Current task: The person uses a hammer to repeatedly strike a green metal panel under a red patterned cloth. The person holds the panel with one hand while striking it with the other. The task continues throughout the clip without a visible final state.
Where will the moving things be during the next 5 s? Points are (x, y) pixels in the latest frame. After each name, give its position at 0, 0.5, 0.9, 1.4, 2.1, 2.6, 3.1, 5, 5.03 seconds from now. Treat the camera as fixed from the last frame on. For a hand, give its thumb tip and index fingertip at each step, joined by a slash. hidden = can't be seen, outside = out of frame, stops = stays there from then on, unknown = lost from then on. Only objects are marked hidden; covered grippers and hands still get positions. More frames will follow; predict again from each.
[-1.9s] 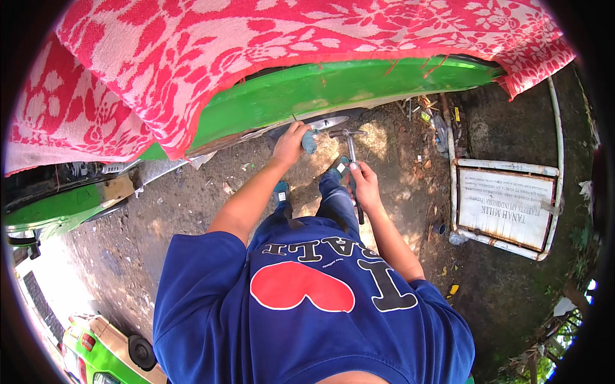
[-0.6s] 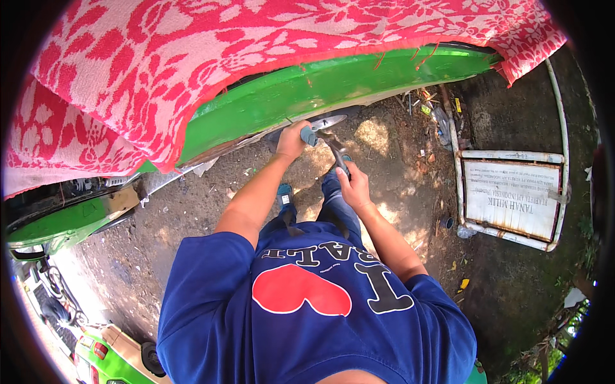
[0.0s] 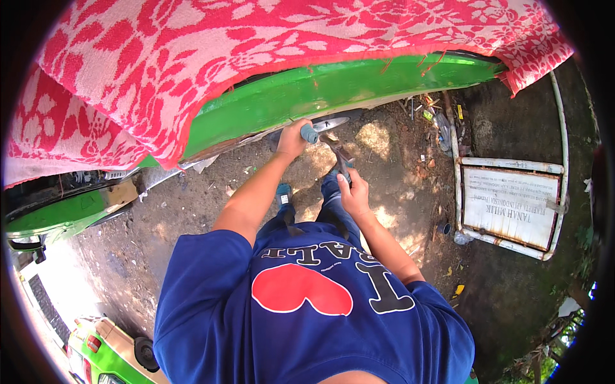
metal hammer with dark grip: (341, 162) (350, 158) (339, 149) (345, 151) (353, 161) (353, 165) (350, 164) (350, 157) (350, 158)
teal-handled chisel tool: (307, 132) (308, 123) (307, 125) (307, 126) (303, 138) (302, 138) (276, 124) (285, 152) (287, 152)
left hand: (310, 133)/(310, 124) (311, 127)/(308, 117) (312, 128)/(310, 118) (310, 131)/(309, 121) (310, 137)/(307, 129) (311, 137)/(306, 130) (290, 124)/(283, 119) (293, 151)/(290, 141) (294, 150)/(292, 140)
right hand: (336, 171)/(339, 171) (345, 169)/(347, 171) (337, 156)/(342, 164) (341, 159)/(344, 167) (351, 170)/(350, 176) (350, 174)/(350, 182) (347, 173)/(348, 181) (348, 165)/(348, 175) (348, 166)/(348, 175)

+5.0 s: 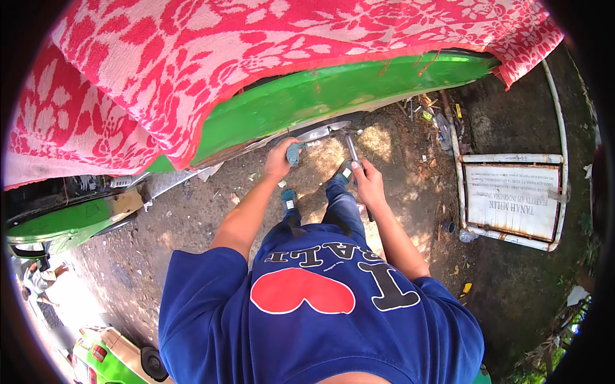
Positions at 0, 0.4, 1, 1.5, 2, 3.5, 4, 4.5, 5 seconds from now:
metal hammer with dark grip: (354, 155) (354, 160) (361, 157) (368, 153) (364, 164) (338, 185) stops
teal-handled chisel tool: (292, 153) (307, 142) (318, 134) (322, 133) (321, 134) (307, 150) (302, 153) (300, 147) (300, 148)
left hand: (299, 151)/(297, 141) (306, 145)/(310, 133) (313, 139)/(317, 126) (318, 138)/(321, 125) (316, 139)/(317, 127) (301, 152)/(311, 138) (300, 155)/(305, 141) (308, 155)/(300, 136) (306, 151)/(299, 136)
right hand: (352, 162)/(352, 172) (354, 168)/(352, 173) (362, 164)/(357, 169) (366, 158)/(361, 167) (362, 170)/(359, 179) (335, 192)/(330, 201) stops

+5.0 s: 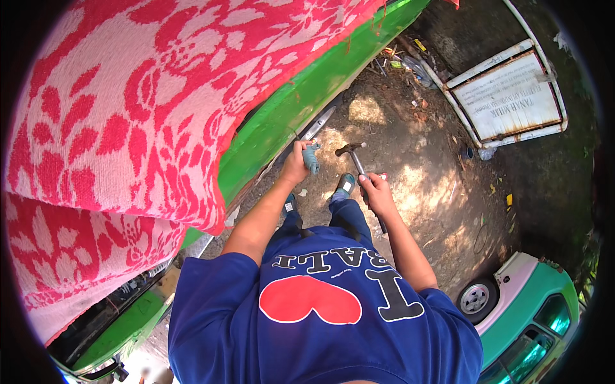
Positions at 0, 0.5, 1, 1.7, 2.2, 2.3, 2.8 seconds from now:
metal hammer with dark grip: (360, 170) (355, 166) (366, 139) (369, 132) (358, 138) (365, 134) (375, 133)
teal-handled chisel tool: (309, 157) (313, 158) (322, 152) (323, 127) (311, 133) (320, 140) (332, 134)
left hand: (316, 158)/(303, 148) (320, 156)/(314, 145) (321, 156)/(317, 140) (324, 134)/(316, 122) (314, 139)/(309, 128) (318, 146)/(316, 131) (327, 141)/(328, 124)
right hand: (360, 177)/(360, 187) (356, 173)/(359, 184) (368, 145)/(369, 155) (370, 140)/(369, 144) (361, 147)/(361, 144) (367, 143)/(364, 142) (375, 143)/(372, 141)

